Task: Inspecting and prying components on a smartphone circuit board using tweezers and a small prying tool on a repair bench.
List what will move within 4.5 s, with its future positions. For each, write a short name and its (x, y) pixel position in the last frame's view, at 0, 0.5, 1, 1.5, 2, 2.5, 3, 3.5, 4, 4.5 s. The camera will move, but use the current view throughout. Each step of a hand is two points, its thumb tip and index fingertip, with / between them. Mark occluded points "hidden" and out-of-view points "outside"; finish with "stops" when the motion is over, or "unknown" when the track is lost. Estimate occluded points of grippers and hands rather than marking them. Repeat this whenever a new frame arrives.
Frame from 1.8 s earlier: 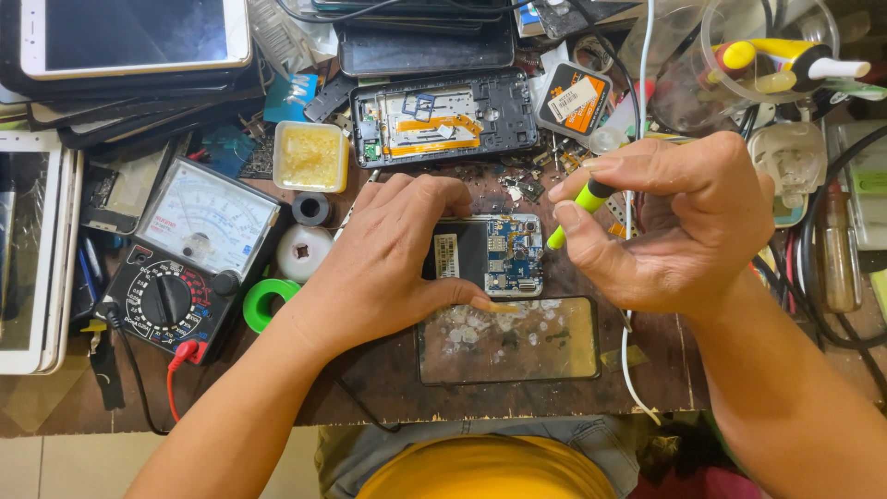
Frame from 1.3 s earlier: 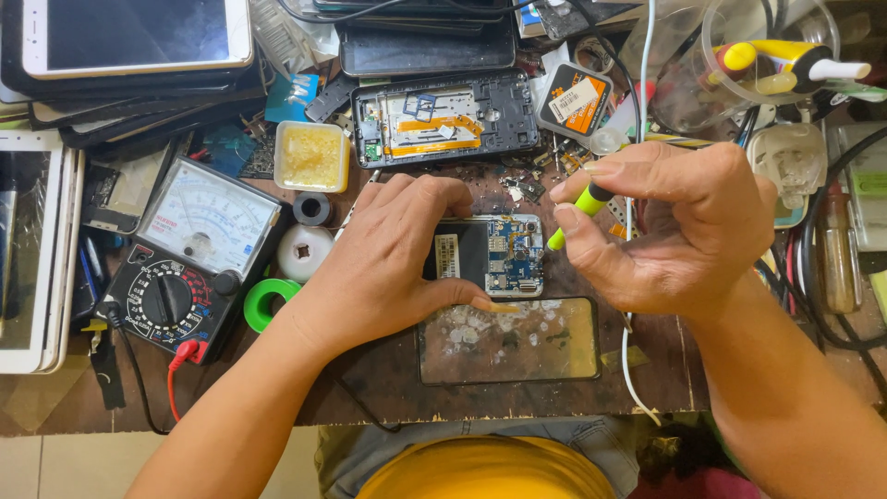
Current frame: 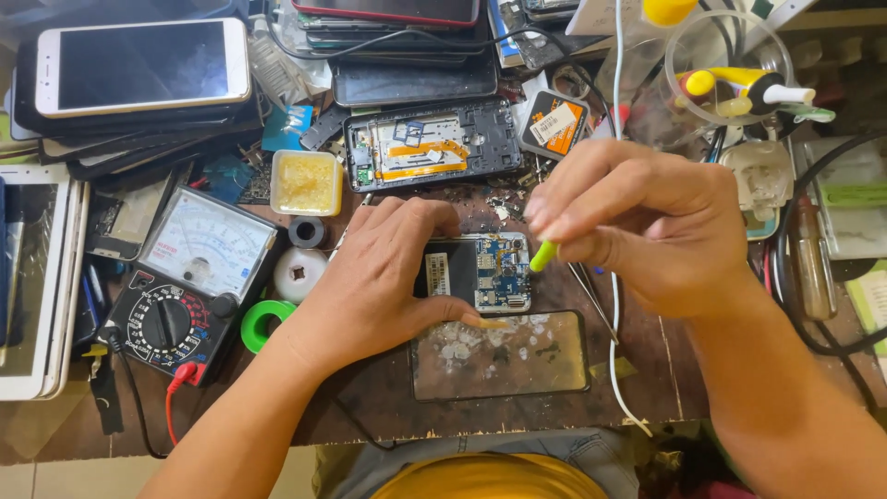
green precision screwdriver: (546, 252) (546, 255) (546, 233) (532, 263) (538, 243) (536, 258) (536, 242) stops
right hand: (557, 248)/(561, 233) (577, 285)/(543, 245) (563, 207)/(532, 200) (562, 289)/(546, 265) (562, 224)/(524, 216) (551, 258)/(538, 244) (555, 245)/(519, 211) (547, 244)/(526, 220) (547, 270)/(522, 214) (542, 245)/(527, 204)

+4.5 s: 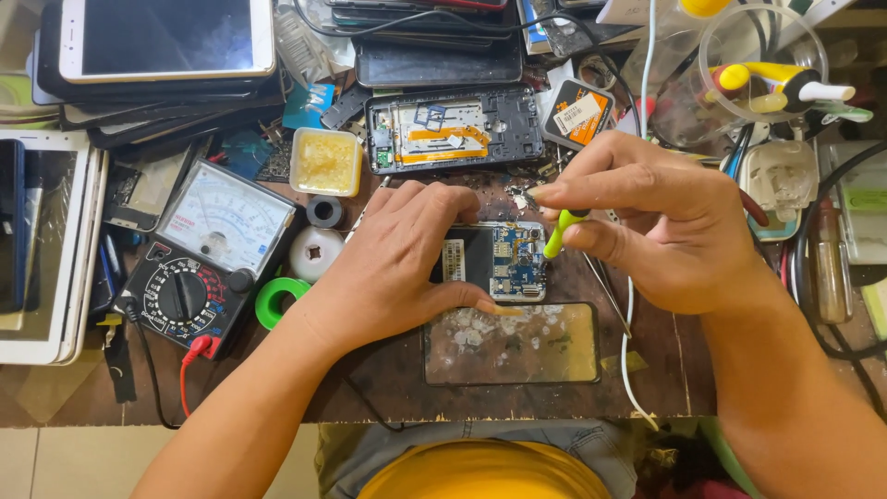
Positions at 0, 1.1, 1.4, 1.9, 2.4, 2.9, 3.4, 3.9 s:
green precision screwdriver: (561, 231) (645, 130) (600, 106) (541, 119) (531, 127) (558, 125) (705, 112) (670, 268)
left hand: (497, 308)/(471, 219) (500, 293)/(470, 209) (503, 240)/(453, 125) (505, 227)/(455, 101) (485, 201)/(451, 108) (479, 194)/(452, 103) (512, 316)/(505, 206) (504, 311)/(500, 227)
right hand: (566, 236)/(554, 193) (635, 131)/(692, 60) (609, 91)/(677, 77) (560, 117)/(616, 106) (545, 127)/(596, 117) (573, 135)/(630, 124) (685, 109)/(778, 89) (666, 279)/(710, 311)

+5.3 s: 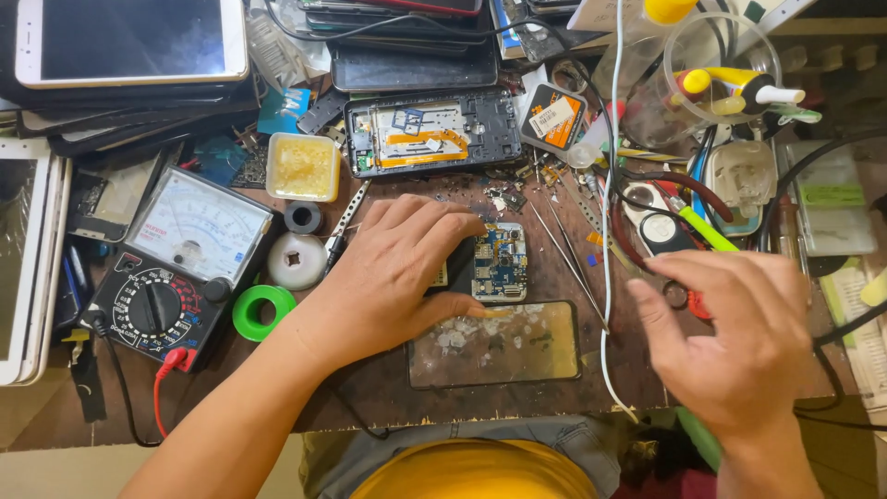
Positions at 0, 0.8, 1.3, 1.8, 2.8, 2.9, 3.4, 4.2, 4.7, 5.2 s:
metal tweezers: (574, 268) (620, 274) (647, 277) (619, 257) (617, 202) (616, 203) (609, 207) (597, 211) (608, 207) (628, 200)
blue phone circuit board: (499, 262) (499, 262) (499, 262) (499, 262) (499, 262) (499, 262) (499, 262) (503, 266) (508, 262) (527, 256)
right hand: (633, 276)/(656, 267) (636, 291)/(643, 285) (655, 270)/(718, 232) (591, 248)/(582, 251) (606, 201)/(613, 198) (603, 202)/(615, 199) (593, 208)/(606, 196) (586, 208)/(594, 204) (592, 205)/(603, 197) (622, 193)/(634, 187)

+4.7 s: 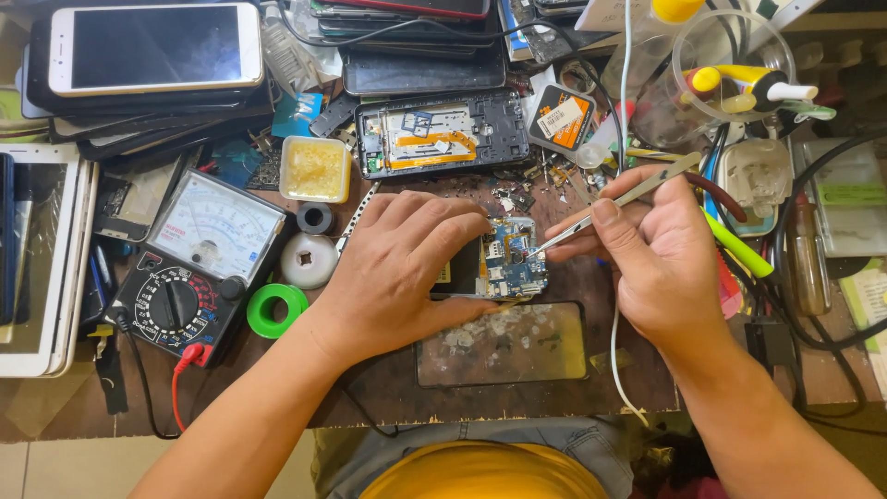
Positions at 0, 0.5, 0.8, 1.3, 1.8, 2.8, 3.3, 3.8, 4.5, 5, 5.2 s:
metal tweezers: (615, 204) (635, 197) (636, 199) (639, 196) (641, 210) (584, 266) (572, 283) (649, 248) (649, 205) (695, 191) (718, 187)
opened smartphone chassis: (452, 256) (453, 261) (452, 261) (454, 264) (459, 272) (458, 275) (458, 277) (456, 272) (447, 255) (445, 249) (423, 219)
blue phone circuit board: (514, 259) (533, 253) (536, 258) (530, 262) (529, 275) (529, 275) (529, 275) (529, 275) (519, 241) (559, 215) (584, 205)
left hand: (504, 306)/(483, 230) (507, 312)/(487, 230) (507, 312)/(487, 233) (509, 310)/(493, 243) (507, 322)/(493, 265) (504, 325)/(496, 263) (506, 326)/(501, 262) (505, 322)/(493, 263) (503, 292)/(483, 235) (500, 292)/(468, 220) (479, 260)/(442, 189)
right hand: (599, 202)/(610, 194) (629, 189)/(642, 183) (629, 189)/(643, 183) (618, 194)/(631, 188) (614, 215)/(645, 197) (550, 269)/(577, 257) (547, 278)/(557, 270) (613, 244)/(653, 232) (628, 201)/(653, 185) (674, 183)/(706, 174) (712, 174)/(739, 167)

